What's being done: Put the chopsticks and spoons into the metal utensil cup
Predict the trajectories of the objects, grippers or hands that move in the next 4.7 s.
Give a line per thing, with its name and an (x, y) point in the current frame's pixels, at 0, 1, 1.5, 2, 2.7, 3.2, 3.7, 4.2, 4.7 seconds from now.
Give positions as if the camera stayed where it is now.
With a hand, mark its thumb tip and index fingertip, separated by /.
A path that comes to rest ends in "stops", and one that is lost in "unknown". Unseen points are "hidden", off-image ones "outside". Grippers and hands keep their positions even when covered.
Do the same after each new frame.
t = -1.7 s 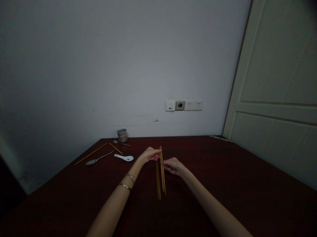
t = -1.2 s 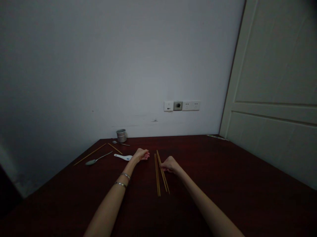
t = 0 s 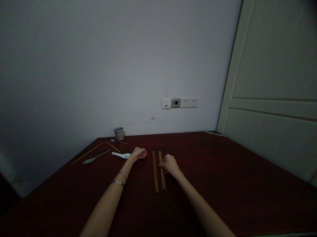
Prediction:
wooden chopstick: (88, 153) (88, 153) (88, 153) (88, 153) (88, 153) (88, 153) (88, 154) (87, 154) (100, 140)
wooden chopstick: (113, 147) (113, 147) (113, 147) (113, 147) (113, 147) (113, 147) (113, 146) (113, 146) (118, 140)
left hand: (146, 150)/(147, 153) (146, 151)/(147, 153) (146, 151)/(147, 153) (145, 152)/(147, 154) (124, 133)/(125, 135) (88, 150)/(86, 152) (90, 153)/(88, 155) (88, 154)/(87, 155) unknown
right hand: (159, 166)/(163, 164) (155, 166)/(159, 165) (155, 164)/(159, 165) (165, 152)/(164, 153) (138, 143)/(137, 144) (122, 143)/(122, 144) (113, 148)/(114, 147) (116, 146)/(115, 146) (119, 141)/(121, 140)

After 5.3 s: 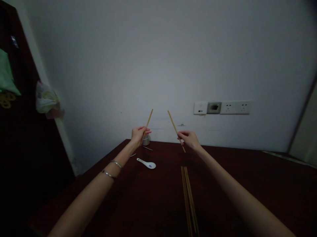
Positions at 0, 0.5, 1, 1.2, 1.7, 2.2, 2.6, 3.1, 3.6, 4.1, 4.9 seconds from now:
wooden chopstick: (147, 126) (178, 140) (185, 148) (186, 150) (188, 151) (189, 152) (194, 158) (194, 161) (196, 173) (195, 191) (195, 194)
wooden chopstick: (176, 131) (195, 143) (192, 149) (191, 151) (190, 153) (191, 154) (196, 159) (197, 163) (198, 176) (198, 194) (197, 196)
left hand: (147, 127)/(148, 128) (178, 140)/(179, 140) (186, 149)/(185, 148) (187, 150)/(186, 149) (190, 151)/(187, 150) (191, 151)/(189, 150) (195, 156)/(195, 155) (197, 159)/(196, 158) (198, 168)/(196, 168) (181, 163)/(180, 164) (179, 163)/(180, 164)
right hand: (178, 134)/(177, 135) (194, 145)/(193, 145) (191, 153)/(191, 152) (189, 154)/(190, 154) (187, 156)/(189, 156) (195, 144)/(194, 146) (194, 147)/(193, 148) (193, 150)/(193, 151) (194, 159)/(196, 162) (191, 176)/(194, 178) unknown

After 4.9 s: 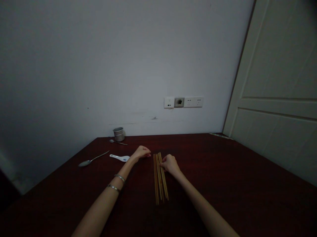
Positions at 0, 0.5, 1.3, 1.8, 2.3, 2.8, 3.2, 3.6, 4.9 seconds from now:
slim-handled metal spoon: (118, 143) (118, 143) (118, 143) (118, 143) (118, 143) (118, 143) (118, 143) (120, 141) (121, 128)
left hand: (151, 152)/(151, 153) (150, 152)/(151, 153) (150, 153)/(151, 153) (148, 153)/(149, 153) (141, 140)/(141, 140) (123, 143)/(124, 142) (120, 145)/(122, 144) (121, 145)/(122, 146) (125, 128)/(127, 127)

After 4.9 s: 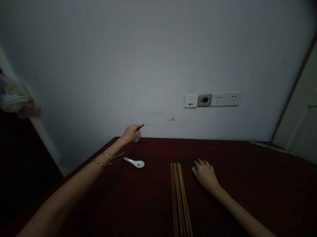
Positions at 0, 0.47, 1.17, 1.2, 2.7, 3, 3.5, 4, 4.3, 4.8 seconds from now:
slim-handled metal spoon: (135, 131) (165, 132) (187, 165) (187, 166) (190, 181) (189, 183) (188, 183) (188, 185) stops
left hand: (140, 130)/(142, 129) (163, 124)/(163, 123) (187, 153)/(185, 152) (188, 154)/(186, 153) (161, 149)/(162, 153) stops
right hand: (195, 167)/(194, 163) (195, 167)/(195, 162) (194, 153)/(191, 150) (194, 150)/(190, 148) (183, 157)/(185, 158) (182, 158)/(184, 159) (182, 160)/(183, 160) (182, 165)/(183, 163) stops

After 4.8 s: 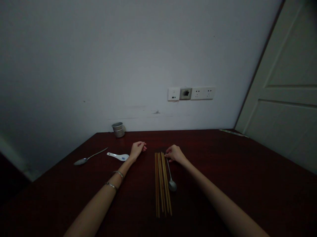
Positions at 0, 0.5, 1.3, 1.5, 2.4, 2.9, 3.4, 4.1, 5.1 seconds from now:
metal tablespoon: (90, 157) (90, 157) (90, 157) (90, 157) (88, 158) (90, 158) (103, 136) (168, 139) (172, 149)
left hand: (144, 143)/(146, 145) (145, 143)/(146, 145) (146, 143)/(147, 146) (145, 138)/(146, 142) (95, 156)/(94, 157) (94, 156)/(95, 159) (107, 135)/(108, 135) (171, 138)/(170, 136) (175, 146)/(173, 144)
right hand: (164, 156)/(165, 154) (167, 150)/(167, 152) (181, 148)/(181, 146) (181, 149)/(181, 146) (181, 150)/(181, 148) (181, 150)/(181, 147) (181, 150)/(181, 147) (181, 148)/(180, 146) (172, 133)/(173, 131)

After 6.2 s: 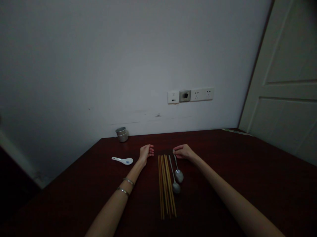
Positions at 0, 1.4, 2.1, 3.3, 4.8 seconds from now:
white ceramic soup spoon: (123, 161) (123, 161) (123, 161) (123, 161) (147, 145)
left hand: (151, 146)/(153, 147) (151, 147)/(153, 148) (152, 147)/(154, 148) (115, 140)/(115, 139) (145, 131)/(146, 131)
right hand: (172, 153)/(174, 150) (172, 160)/(172, 155) (180, 147)/(180, 145) (189, 150)/(189, 147) (189, 150)/(189, 147)

